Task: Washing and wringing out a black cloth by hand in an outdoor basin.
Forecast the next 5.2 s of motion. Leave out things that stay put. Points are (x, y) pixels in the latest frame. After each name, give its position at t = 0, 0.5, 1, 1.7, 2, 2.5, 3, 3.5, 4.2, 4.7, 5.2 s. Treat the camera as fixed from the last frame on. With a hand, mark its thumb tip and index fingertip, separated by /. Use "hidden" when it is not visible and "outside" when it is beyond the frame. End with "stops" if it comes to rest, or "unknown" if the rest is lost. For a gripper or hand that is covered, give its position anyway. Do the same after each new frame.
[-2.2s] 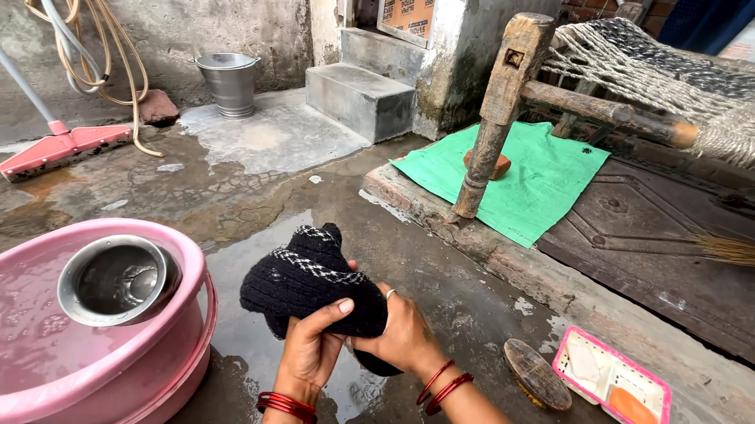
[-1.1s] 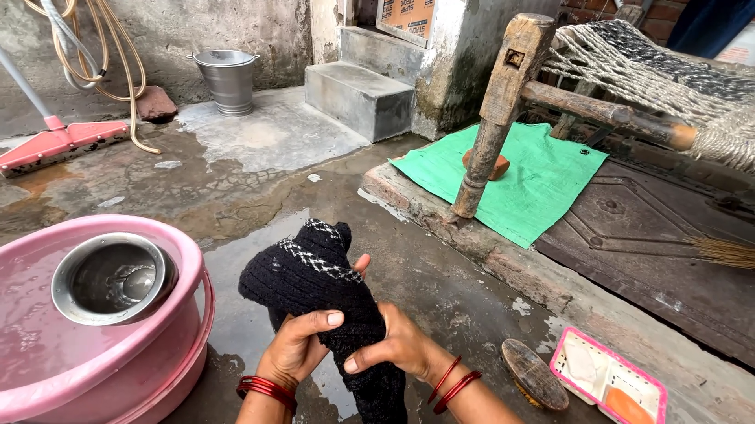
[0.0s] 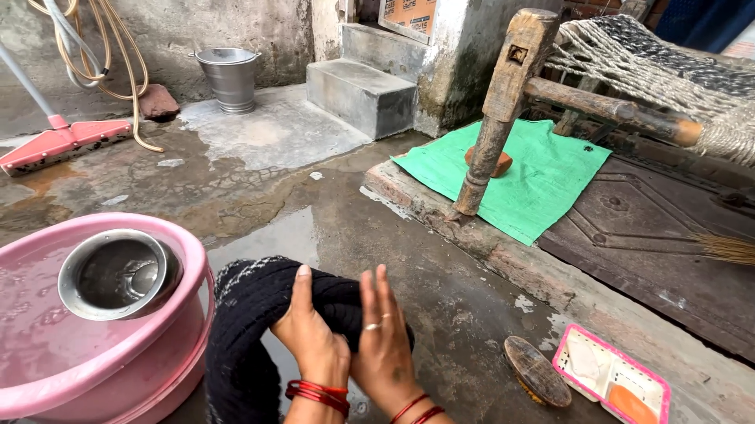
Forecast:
black knitted cloth with white patterned trim: (281, 300) (289, 302) (294, 297) (300, 299) (307, 295) (320, 282) (318, 292) (309, 297) (315, 288) (311, 291) (300, 303)
left hand: (304, 273)/(296, 270) (326, 288)/(320, 267) (323, 289)/(325, 267) (290, 299)/(315, 269) (307, 302)/(337, 270) (277, 265)/(323, 291) (276, 269)/(306, 259) (276, 276)/(298, 263) (271, 262)/(303, 246) (270, 266)/(300, 249) (259, 284)/(287, 262)
right hand: (348, 335)/(372, 272) (340, 338)/(351, 310) (340, 344)/(348, 312) (350, 390)/(337, 310) (330, 375)/(326, 345) (345, 320)/(361, 284) (371, 307)/(358, 276) (342, 371)/(352, 297) (338, 347)/(347, 298) (338, 349)/(346, 300) (398, 296)/(350, 303)

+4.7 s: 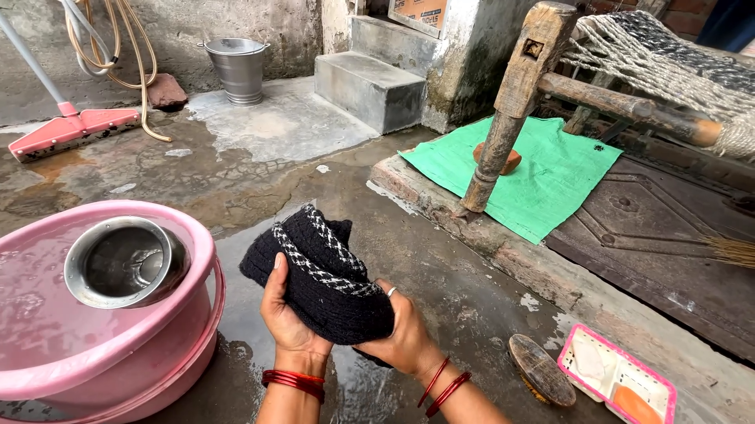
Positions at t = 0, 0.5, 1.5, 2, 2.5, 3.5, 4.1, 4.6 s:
black knitted cloth with white patterned trim: (319, 280) (307, 292) (312, 286) (288, 265) (314, 264) (355, 281) (357, 285) (358, 290)
left hand: (279, 255)/(308, 238) (267, 272)/(295, 251) (278, 268)/(297, 253) (264, 269)/(266, 262) (330, 274)/(321, 258) (405, 324)/(400, 300) (400, 329)/(400, 305) (399, 332)/(400, 310)
right hand: (345, 339)/(353, 291) (406, 288)/(356, 294) (400, 271)/(363, 288) (402, 290)/(419, 251) (454, 224)/(439, 223) (396, 281)/(380, 294) (395, 283)/(381, 290) (394, 292)/(381, 297)

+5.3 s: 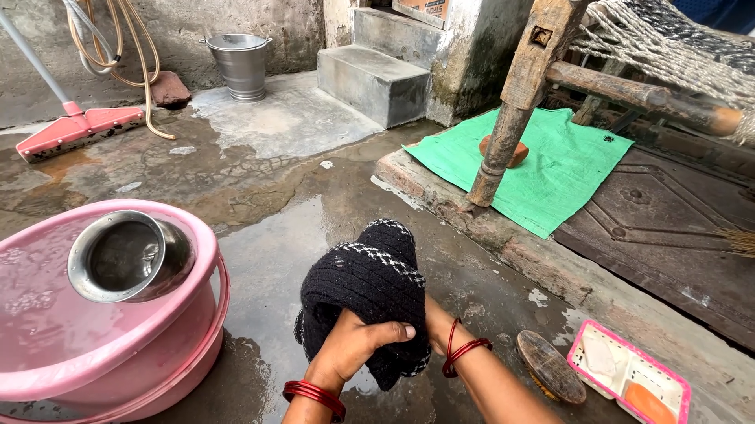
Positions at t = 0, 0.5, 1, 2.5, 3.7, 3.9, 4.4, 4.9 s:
black knitted cloth with white patterned trim: (363, 290) (364, 292) (363, 298) (309, 281) (350, 291) stops
left hand: (407, 333)/(407, 315) (406, 334)/(406, 314) (405, 337)/(405, 314) (342, 296)/(342, 279) (401, 330)/(374, 354) stops
right hand: (398, 290)/(385, 302) (398, 294)/(386, 308) (405, 294)/(390, 306) (405, 280)/(418, 259) (408, 297)/(404, 308) (408, 299)/(409, 312) stops

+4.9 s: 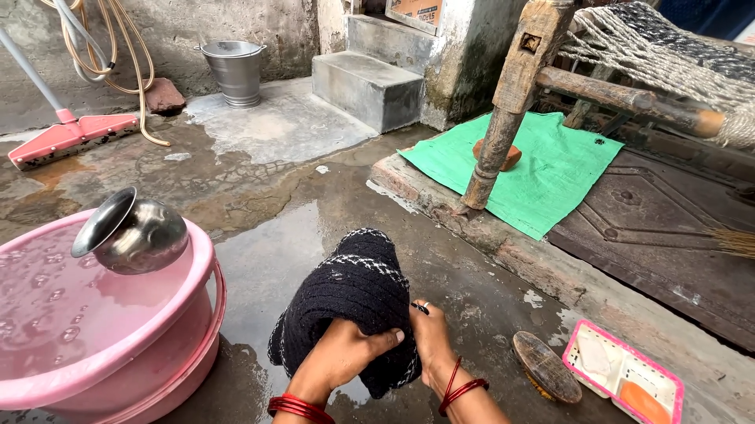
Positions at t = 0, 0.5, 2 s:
black knitted cloth with white patterned trim: (348, 300) (343, 288) (335, 288)
left hand: (397, 340)/(376, 360) (386, 327)/(381, 321) (252, 235)/(216, 222)
right hand: (406, 306)/(407, 319) (404, 295)/(412, 306) (344, 243)/(347, 240)

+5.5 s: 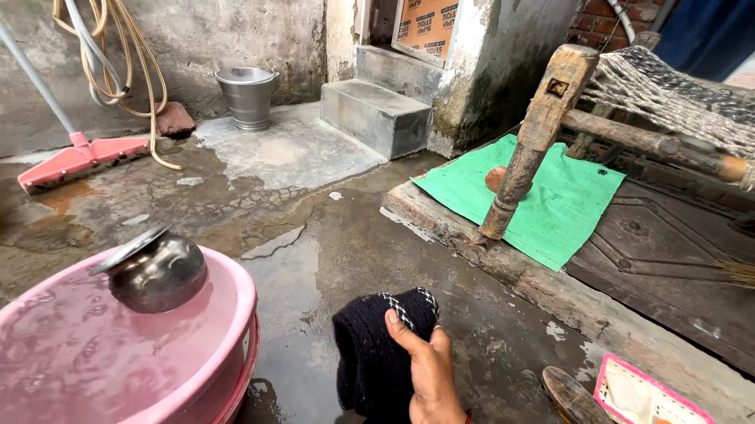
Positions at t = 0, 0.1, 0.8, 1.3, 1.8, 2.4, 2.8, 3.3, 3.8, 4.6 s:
black knitted cloth with white patterned trim: (377, 351) (382, 351) (374, 331) (399, 270) (434, 297) (423, 269) (423, 275) (454, 273) (444, 264) (472, 299)
left hand: (101, 217)/(101, 202) (189, 236)/(187, 223) (317, 267)/(346, 264) (414, 256)/(376, 213) (449, 285)/(408, 209) (433, 268)/(391, 208) (439, 280)/(410, 218) (477, 330)/(417, 197) (467, 292)/(399, 188) (492, 348)/(480, 261)
right hand: (392, 314)/(396, 315) (396, 317)/(402, 314) (429, 407)/(425, 349) (446, 289)/(451, 276) (436, 263)/(452, 229) (484, 227)/(462, 231) (460, 232)/(466, 214) (476, 210)/(452, 212) (455, 238)/(445, 227) (465, 228)/(472, 198)

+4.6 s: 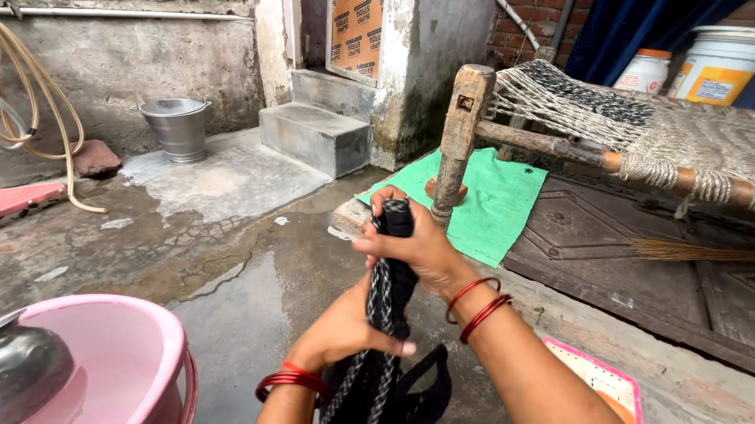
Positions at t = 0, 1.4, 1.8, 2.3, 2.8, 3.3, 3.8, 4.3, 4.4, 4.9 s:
black knitted cloth with white patterned trim: (387, 309) (374, 317) (384, 312) (380, 310) (367, 295) (305, 249) (360, 284) (341, 288) (341, 289) (296, 280)
left hand: (410, 352)/(399, 271) (383, 361)/(385, 318) (403, 314)/(373, 259) (401, 295)/(361, 270) (378, 291)/(346, 259) (332, 263)/(290, 240) (379, 296)/(355, 242) (379, 286)/(343, 250) (380, 291)/(344, 248) (322, 262)/(255, 241)
right hand: (366, 245)/(377, 215) (385, 273)/(328, 222) (350, 224)/(351, 218) (354, 221)/(359, 219) (360, 228)/(367, 194) (295, 372)/(345, 279) (362, 309)/(350, 303) (367, 277)/(365, 268) (367, 278)/(369, 275) (342, 332)/(344, 271)

